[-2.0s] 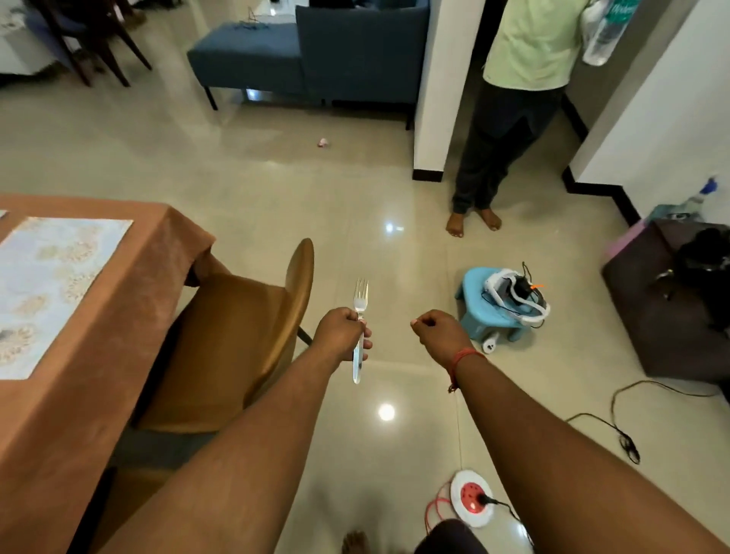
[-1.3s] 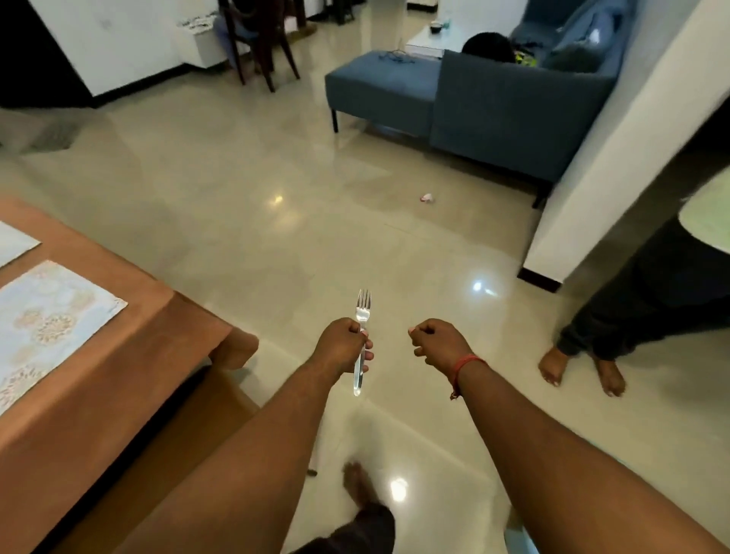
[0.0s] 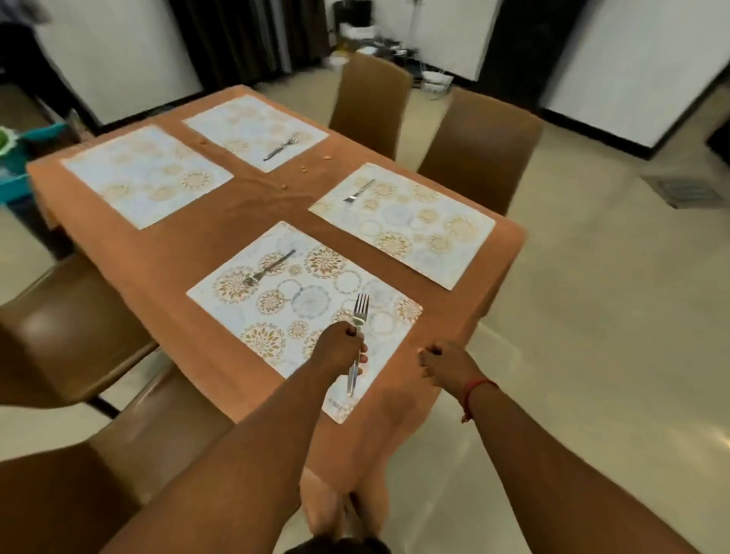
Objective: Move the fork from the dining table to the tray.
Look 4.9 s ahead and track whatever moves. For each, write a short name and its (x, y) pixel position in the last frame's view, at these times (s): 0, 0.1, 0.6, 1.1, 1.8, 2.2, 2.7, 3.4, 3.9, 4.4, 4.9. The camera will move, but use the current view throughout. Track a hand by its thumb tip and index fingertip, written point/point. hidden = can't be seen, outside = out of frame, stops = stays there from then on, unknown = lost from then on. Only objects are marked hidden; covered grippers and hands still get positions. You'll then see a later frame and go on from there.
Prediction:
silver fork: (357, 340) (328, 323) (232, 327) (260, 344) (331, 281) (347, 260) (355, 245) (443, 185) (537, 118) (539, 82) (478, 49)
silver fork: (269, 267) (269, 267) (269, 267) (258, 272) (342, 279) hidden hidden hidden hidden hidden hidden
silver fork: (359, 191) (359, 191) (359, 191) (359, 191) (359, 191) (359, 191) (351, 189) (458, 176) hidden hidden hidden
left hand: (358, 338)/(361, 341) (329, 321)/(332, 323) (231, 329)/(233, 327) (258, 345)/(260, 342) (338, 276)/(341, 273) (342, 258)/(346, 254) (354, 246)/(360, 243) (437, 170)/(447, 179) (536, 117)/(544, 117) (538, 77)/(543, 81) (477, 46)/(484, 48)
right hand: (418, 352)/(420, 362) (385, 323)/(388, 332) (271, 270)/(276, 272) (267, 270)/(265, 269) (340, 275)/(348, 276) (356, 203)/(357, 204) (356, 185)/(349, 185) (453, 176)/(459, 175) (551, 113)/(554, 115) (561, 71)/(560, 75) (493, 40)/(494, 44)

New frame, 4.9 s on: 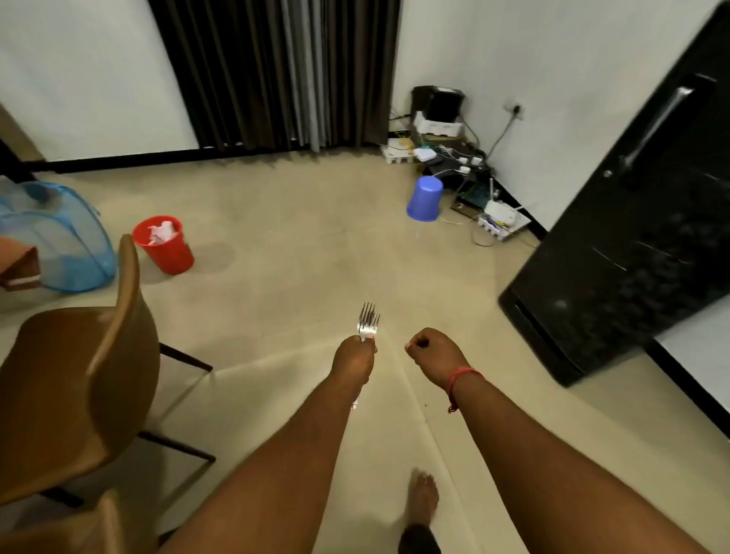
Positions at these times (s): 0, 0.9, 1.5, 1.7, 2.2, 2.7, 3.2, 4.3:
silver fork: (363, 348) (199, 179) (78, 157) (6, 180) outside outside outside outside
left hand: (370, 336)/(376, 352) (204, 179)/(210, 176) (79, 160)/(85, 151) (1, 179)/(11, 171) outside outside outside outside
right hand: (409, 345)/(412, 350) (230, 159)/(236, 150) (112, 138)/(107, 133) (32, 149)/(19, 146) outside outside outside outside

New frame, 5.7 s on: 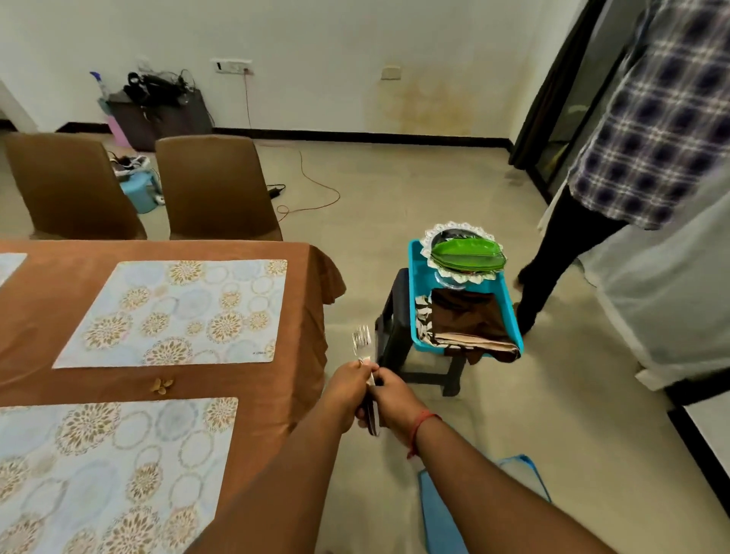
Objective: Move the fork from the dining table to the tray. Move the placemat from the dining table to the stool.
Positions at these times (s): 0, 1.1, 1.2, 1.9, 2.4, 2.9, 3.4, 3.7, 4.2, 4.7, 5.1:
silver fork: (368, 380) (457, 230) (455, 233) (451, 235) hidden hidden hidden hidden hidden hidden hidden
white floral placemat: (182, 312) (182, 312) (182, 312) (182, 312) (182, 312) (182, 312) (182, 312) (182, 312) (211, 324) (207, 297) (150, 254)
left hand: (366, 364)/(378, 374) (372, 287)/(374, 293) (375, 284)/(376, 290) (372, 269)/(375, 272) (286, 220)/(284, 226) (137, 257)/(96, 260) (180, 281)/(150, 303) (188, 304)/(162, 333) (196, 331)/(180, 365) (190, 296)/(189, 323) (137, 245)/(128, 269)
right hand: (366, 380)/(358, 376) (473, 229)/(466, 230) (471, 228)/(464, 230) (464, 231)/(458, 230) (326, 216)/(326, 211) (162, 247)/(143, 228) (181, 255)/(157, 251) (174, 274)/(146, 273) (164, 268)/(155, 260) (139, 243)/(141, 252) (146, 192)/(140, 195)

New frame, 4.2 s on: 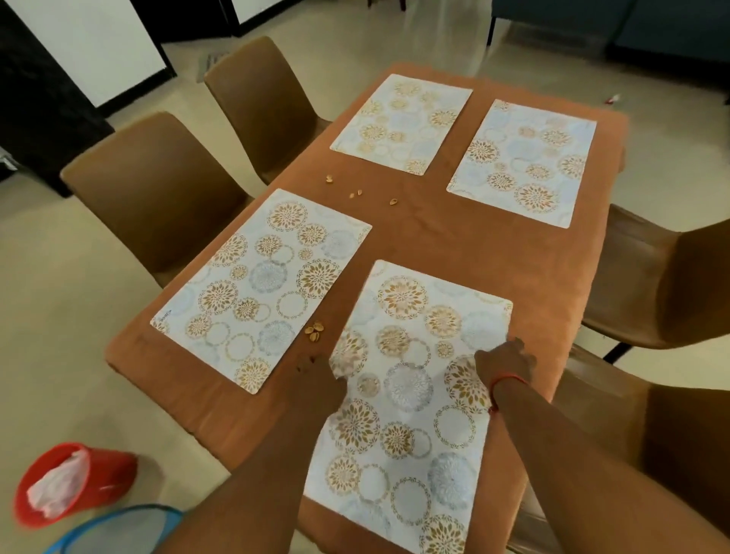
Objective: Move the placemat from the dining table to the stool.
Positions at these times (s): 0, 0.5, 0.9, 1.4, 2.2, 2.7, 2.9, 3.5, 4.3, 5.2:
white floral placemat: (408, 394) (433, 398) (504, 341) outside outside outside outside outside (688, 34) (519, 133)
left hand: (346, 374)/(318, 349) (379, 379)/(349, 369) (457, 330)/(426, 315) outside outside outside outside outside (713, 5)/outside (595, 114)/(579, 124)
right hand: (484, 358)/(512, 350) (524, 334)/(515, 335) (631, 360)/(620, 348) outside outside outside outside outside outside (549, 45)/(533, 45)

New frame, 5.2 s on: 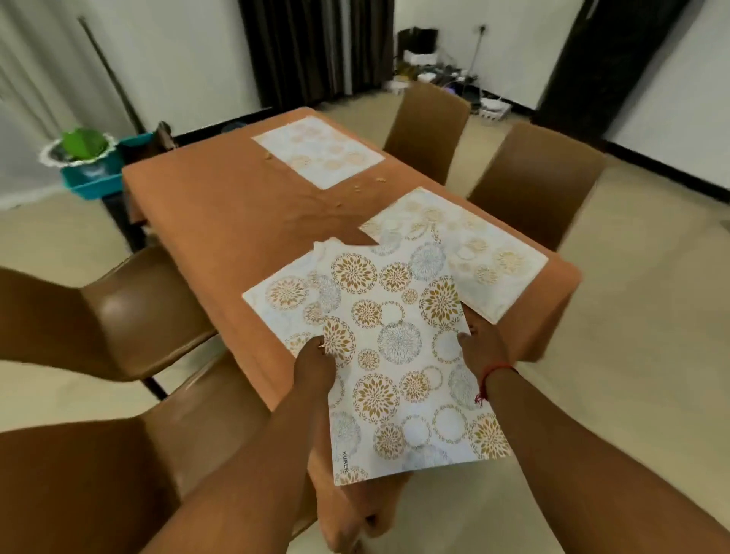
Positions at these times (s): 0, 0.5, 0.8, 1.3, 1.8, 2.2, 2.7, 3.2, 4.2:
white floral placemat: (399, 352) (383, 323) (375, 308) (363, 287) (434, 245) (448, 241) (456, 231) (530, 201) (716, 151)
white floral placemat: (294, 299) (323, 255) (338, 231) (361, 195) hidden hidden hidden hidden hidden

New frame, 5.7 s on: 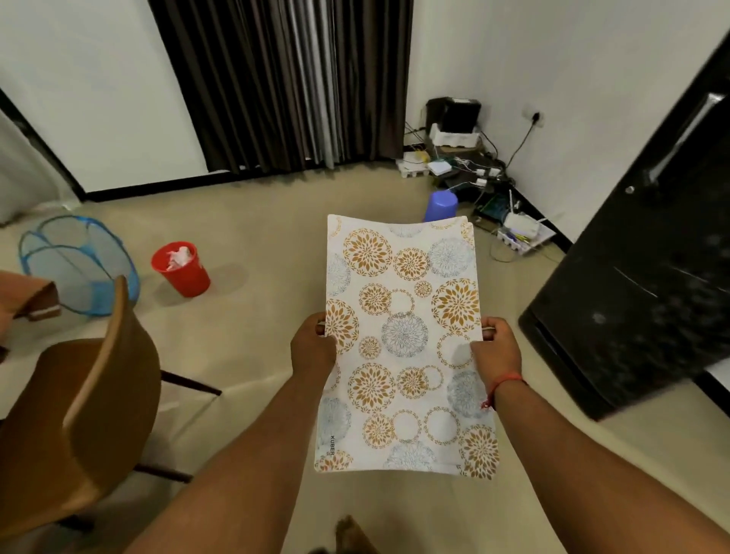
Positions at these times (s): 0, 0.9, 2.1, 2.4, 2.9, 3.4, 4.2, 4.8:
white floral placemat: (404, 343) (276, 182) (21, 188) outside outside outside outside outside
left hand: (327, 341)/(334, 317) (232, 191)/(225, 183) outside outside outside outside outside outside
right hand: (478, 348)/(475, 324) (318, 169)/(310, 157) (30, 162)/(13, 159) outside outside outside outside outside

